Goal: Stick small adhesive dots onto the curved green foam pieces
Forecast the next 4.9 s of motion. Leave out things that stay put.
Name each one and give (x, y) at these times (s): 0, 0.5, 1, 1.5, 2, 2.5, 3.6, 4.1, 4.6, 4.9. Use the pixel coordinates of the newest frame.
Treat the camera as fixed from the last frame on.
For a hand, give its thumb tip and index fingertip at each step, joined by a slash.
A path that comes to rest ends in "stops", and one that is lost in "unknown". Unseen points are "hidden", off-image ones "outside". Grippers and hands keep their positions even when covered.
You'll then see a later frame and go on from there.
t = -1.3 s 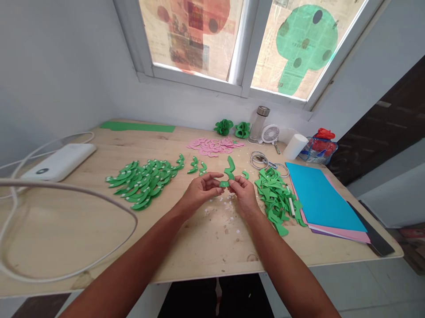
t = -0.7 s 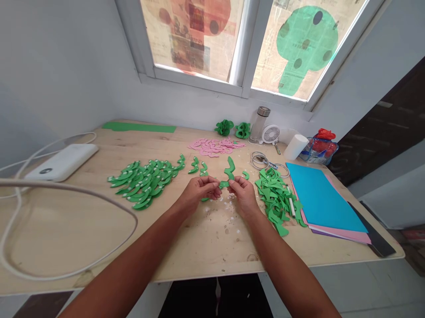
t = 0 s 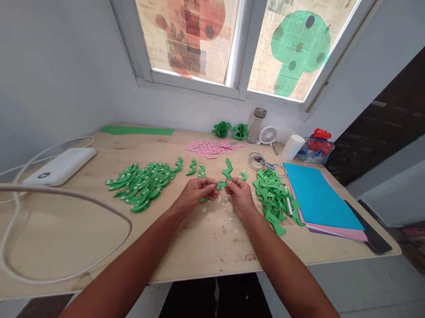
curved green foam piece: (226, 174) (225, 173) (227, 176) (229, 177) (229, 177) (228, 176) (226, 178) (222, 180) (217, 184) (216, 184)
curved green foam piece with white dots: hidden hidden hidden (208, 187) (207, 188) (208, 179) (207, 184) (208, 182) (214, 184) (214, 184)
left hand: (218, 185)/(218, 186) (222, 190)/(221, 184) (220, 191)/(222, 186) (205, 188)/(206, 187) (207, 191)/(209, 190) (209, 180)/(206, 181) (207, 182)/(202, 178) (208, 181)/(205, 176) (215, 184)/(211, 181) (215, 185)/(212, 182)
right hand: (226, 182)/(228, 185) (225, 182)/(227, 184) (227, 180)/(226, 183) (229, 179)/(228, 181) (228, 180)/(227, 182) (228, 180)/(227, 182) (226, 181)/(225, 184) (222, 184)/(223, 188) (217, 188)/(215, 191) (215, 189)/(214, 190)

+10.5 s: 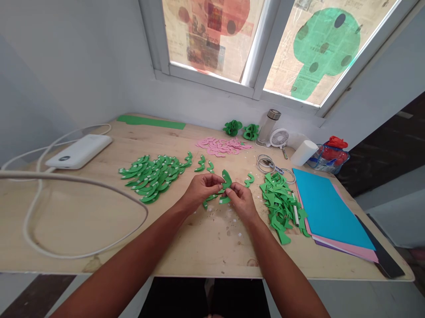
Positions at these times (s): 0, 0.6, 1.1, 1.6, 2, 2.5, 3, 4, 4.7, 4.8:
curved green foam piece: (226, 186) (229, 187) (228, 187) (229, 187) (227, 187) (227, 191) (226, 191) (221, 195) (226, 192) (226, 192)

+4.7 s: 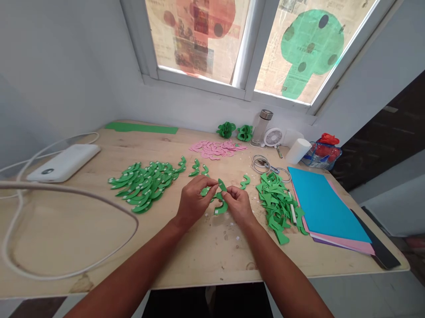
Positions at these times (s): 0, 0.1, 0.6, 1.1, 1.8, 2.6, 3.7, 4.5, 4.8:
curved green foam piece: (221, 195) (221, 196) (220, 196) (224, 193) (218, 186) (220, 187) (217, 184) stops
left hand: (217, 186)/(217, 187) (219, 188)/(219, 188) (220, 186)/(217, 183) (226, 193)/(222, 190) (220, 188)/(216, 185) (224, 192)/(220, 190) (222, 188)/(215, 189) stops

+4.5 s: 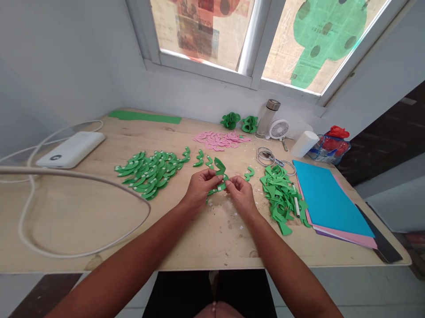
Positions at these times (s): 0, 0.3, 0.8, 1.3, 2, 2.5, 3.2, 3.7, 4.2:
left hand: (226, 177)/(219, 179) (227, 178)/(219, 180) (228, 179)/(220, 182) (228, 179)/(219, 181) (227, 180)/(219, 182) (225, 181)/(217, 182) (224, 178)/(216, 180) (227, 183)/(220, 184) (229, 184)/(225, 186)

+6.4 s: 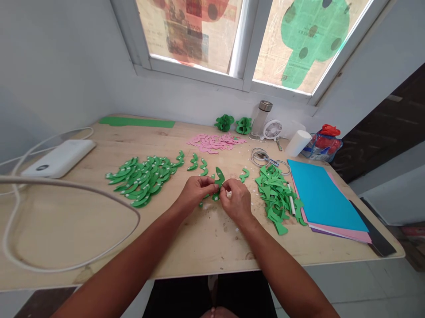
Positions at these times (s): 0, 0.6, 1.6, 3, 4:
curved green foam piece: (219, 182) (218, 183) (219, 191) (215, 190) (217, 194)

